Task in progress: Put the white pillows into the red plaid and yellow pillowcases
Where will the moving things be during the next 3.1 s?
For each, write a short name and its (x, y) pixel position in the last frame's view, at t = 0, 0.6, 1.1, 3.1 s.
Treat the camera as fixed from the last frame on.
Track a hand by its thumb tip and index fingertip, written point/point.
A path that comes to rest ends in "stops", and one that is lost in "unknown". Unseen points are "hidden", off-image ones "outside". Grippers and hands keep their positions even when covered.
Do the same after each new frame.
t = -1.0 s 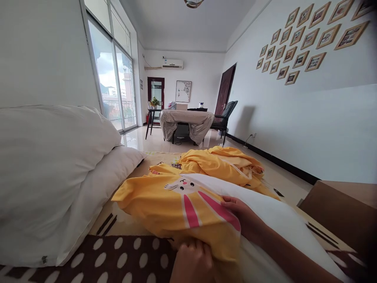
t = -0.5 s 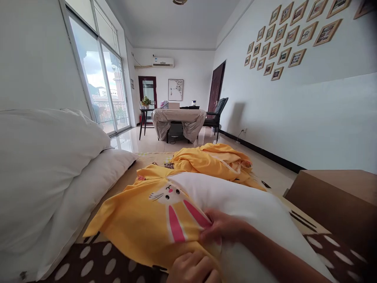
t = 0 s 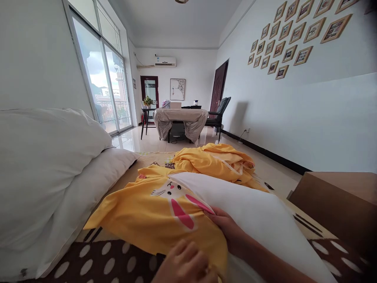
yellow rabbit-print pillowcase: (162, 220) (172, 223) (174, 219) (162, 219)
left hand: (206, 261)/(207, 264) (165, 205)/(171, 209) (166, 199)/(168, 189) (134, 188)/(131, 198)
right hand: (200, 214)/(195, 215) (199, 237)/(186, 227) (209, 203)/(204, 209) (178, 193)/(185, 192)

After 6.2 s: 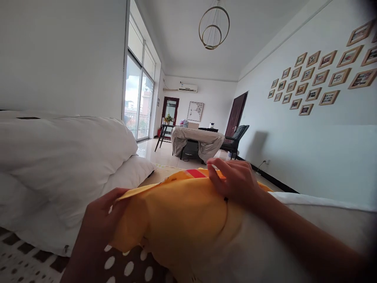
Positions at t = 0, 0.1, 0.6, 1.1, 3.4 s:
yellow rabbit-print pillowcase: (180, 220) (179, 221) (168, 229) (179, 217) (167, 229)
white pillow: (268, 240) (267, 241) (256, 239) (259, 233) (276, 225)
left hand: (134, 192)/(135, 194) (126, 189)/(127, 198) (119, 193)/(122, 197) (133, 221)/(129, 188) (134, 203)/(140, 205)
right hand: (208, 166)/(207, 169) (195, 178)/(197, 175) (152, 190)/(161, 197) (178, 164)/(179, 173) (191, 219)/(186, 222)

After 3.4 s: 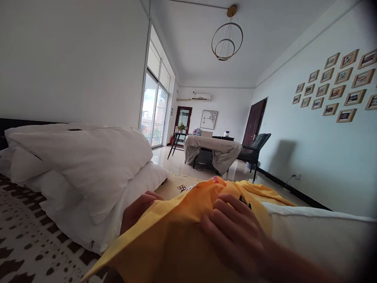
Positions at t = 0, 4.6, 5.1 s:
white pillow: (295, 240) (295, 244) (288, 247)
right hand: (207, 224)/(202, 228) (201, 194)/(201, 197) (189, 185)/(201, 194)

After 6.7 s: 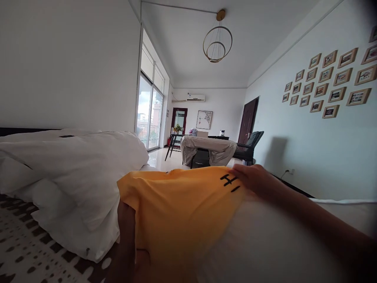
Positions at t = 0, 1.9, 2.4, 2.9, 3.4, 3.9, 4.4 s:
yellow rabbit-print pillowcase: (180, 212) (200, 232) (205, 217) (211, 216) (209, 213) (210, 215) (214, 216)
white pillow: (265, 244) (297, 247) (298, 234) (292, 222) (281, 217) (287, 217) (290, 223)
left hand: (139, 194)/(136, 201) (150, 199)/(148, 201) (167, 202)/(163, 202) (174, 203)/(168, 212) (167, 195)/(166, 203) unknown
right hand: (228, 169)/(239, 181) (184, 191)/(189, 199) (194, 163)/(206, 173) (203, 173)/(209, 182) (198, 174)/(205, 181) (172, 194)/(175, 195) (171, 193)/(171, 192)

